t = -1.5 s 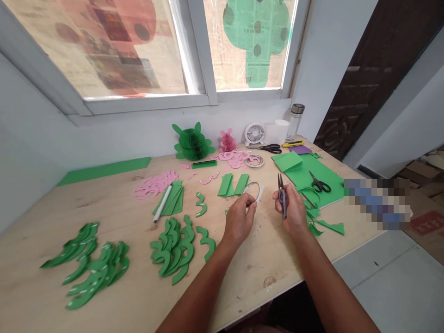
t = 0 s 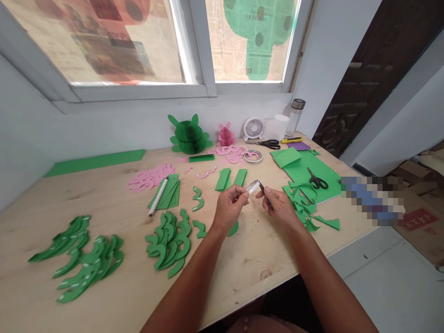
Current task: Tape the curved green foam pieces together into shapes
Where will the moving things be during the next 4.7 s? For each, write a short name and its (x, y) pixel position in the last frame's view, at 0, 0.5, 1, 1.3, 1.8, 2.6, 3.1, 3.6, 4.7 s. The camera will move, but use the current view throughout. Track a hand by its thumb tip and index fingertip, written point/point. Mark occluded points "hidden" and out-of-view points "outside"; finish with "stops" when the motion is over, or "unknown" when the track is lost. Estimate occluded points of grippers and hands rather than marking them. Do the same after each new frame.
blue thread snips: (266, 196) (266, 196) (266, 196) (265, 195) (266, 193) (269, 190) (266, 192) (255, 197) (251, 204)
thin tape roll: (253, 189) (253, 189) (253, 189) (254, 189) (254, 190) (252, 190) (251, 199) (250, 203) (250, 203)
left hand: (248, 194)/(247, 198) (249, 195)/(248, 198) (249, 195)/(248, 198) (249, 195)/(248, 198) (249, 195)/(248, 199) (250, 198)/(250, 201) (255, 206)/(258, 208) (244, 193)/(247, 189) (243, 197)/(243, 198)
right hand: (264, 188)/(258, 200) (264, 188)/(258, 201) (265, 187)/(258, 200) (264, 187)/(259, 200) (264, 188)/(259, 200) (264, 190)/(263, 194) (261, 193)/(263, 193) (252, 202)/(255, 199) (247, 208)/(248, 203)

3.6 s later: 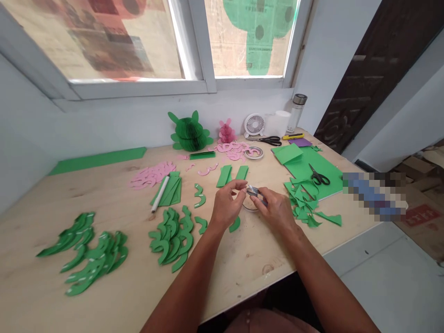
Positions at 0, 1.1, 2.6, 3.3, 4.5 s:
left hand: (245, 189)/(248, 185) (244, 193)/(244, 194) (242, 190)/(240, 189) (250, 194)/(248, 192) (242, 210)/(243, 202)
right hand: (254, 198)/(256, 196) (249, 204)/(249, 199) (258, 196)/(262, 195) (259, 195)/(256, 193) (250, 204)/(252, 206)

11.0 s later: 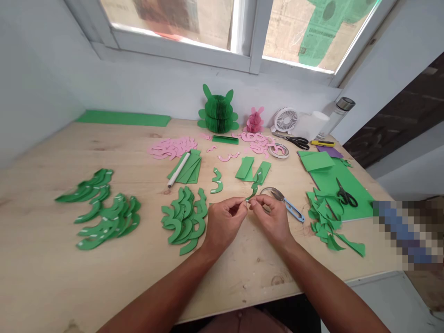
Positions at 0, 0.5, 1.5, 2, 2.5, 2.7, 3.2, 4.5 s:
curved green foam piece: (255, 186) (251, 186) (256, 188) (265, 190) (260, 190) (238, 182) (107, 228) (133, 219)
left hand: (244, 205)/(249, 208) (247, 203)/(250, 209) (252, 207)/(252, 214) (256, 214)/(258, 219) (251, 207)/(251, 214) (223, 206)/(224, 212) (85, 250)/(78, 268) (92, 248)/(97, 240)
right hand: (253, 202)/(248, 205) (258, 198)/(253, 197) (259, 198)/(258, 206) (263, 197)/(262, 205) (265, 200)/(261, 207) (267, 201)/(261, 206) (261, 205)/(259, 210) (257, 207)/(256, 212)

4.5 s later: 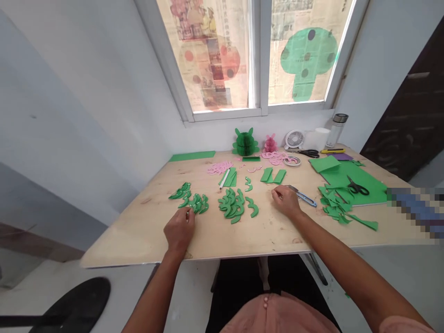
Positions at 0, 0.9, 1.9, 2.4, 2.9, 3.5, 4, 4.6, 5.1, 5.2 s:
curved green foam piece: (253, 207) (253, 207) (255, 207) (254, 204) (259, 197) (257, 190) (257, 193) (255, 201) stops
left hand: (191, 212)/(191, 211) (189, 211)/(189, 209) (254, 212)/(254, 213) (254, 210)/(254, 214) (255, 199)/(256, 204) (249, 181)/(248, 184) (256, 180)/(255, 184) (254, 182)/(251, 187) stops
right hand: (274, 192)/(274, 197) (273, 195)/(273, 200) (271, 195)/(272, 200) (272, 192)/(273, 199) (259, 191)/(260, 200) (261, 186)/(259, 187) (261, 187)/(260, 185) (258, 192)/(256, 186) stops

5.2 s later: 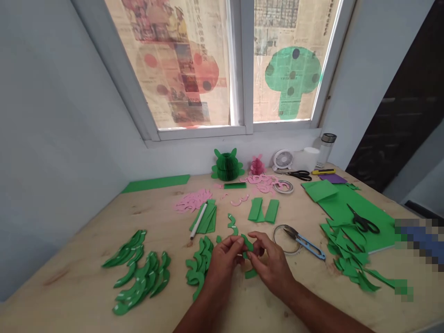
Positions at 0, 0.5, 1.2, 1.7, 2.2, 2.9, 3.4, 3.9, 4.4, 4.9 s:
blue thread snips: (305, 242) (305, 242) (305, 242) (305, 242) (298, 235) (297, 243) (303, 240) stops
curved green foam piece: (248, 253) (245, 249) (247, 249) (249, 256) (254, 266) (257, 265) (257, 267) (257, 268) (257, 267) (260, 262)
left hand: (246, 239)/(244, 245) (244, 239)/(242, 244) (244, 240)/(243, 245) (247, 242)/(245, 247) (256, 250)/(252, 256) (258, 250)/(254, 255) (260, 250)/(256, 256) (262, 251)/(257, 257) (261, 252)/(258, 257) (261, 253)/(257, 243)
right hand: (251, 256)/(247, 237) (249, 258)/(244, 240) (251, 256)/(246, 238) (282, 216)/(279, 212) (296, 239)/(295, 234) (284, 243)/(279, 244) (261, 250)/(262, 260) (262, 254)/(264, 263) (262, 256)/(264, 263) (264, 252)/(267, 259)

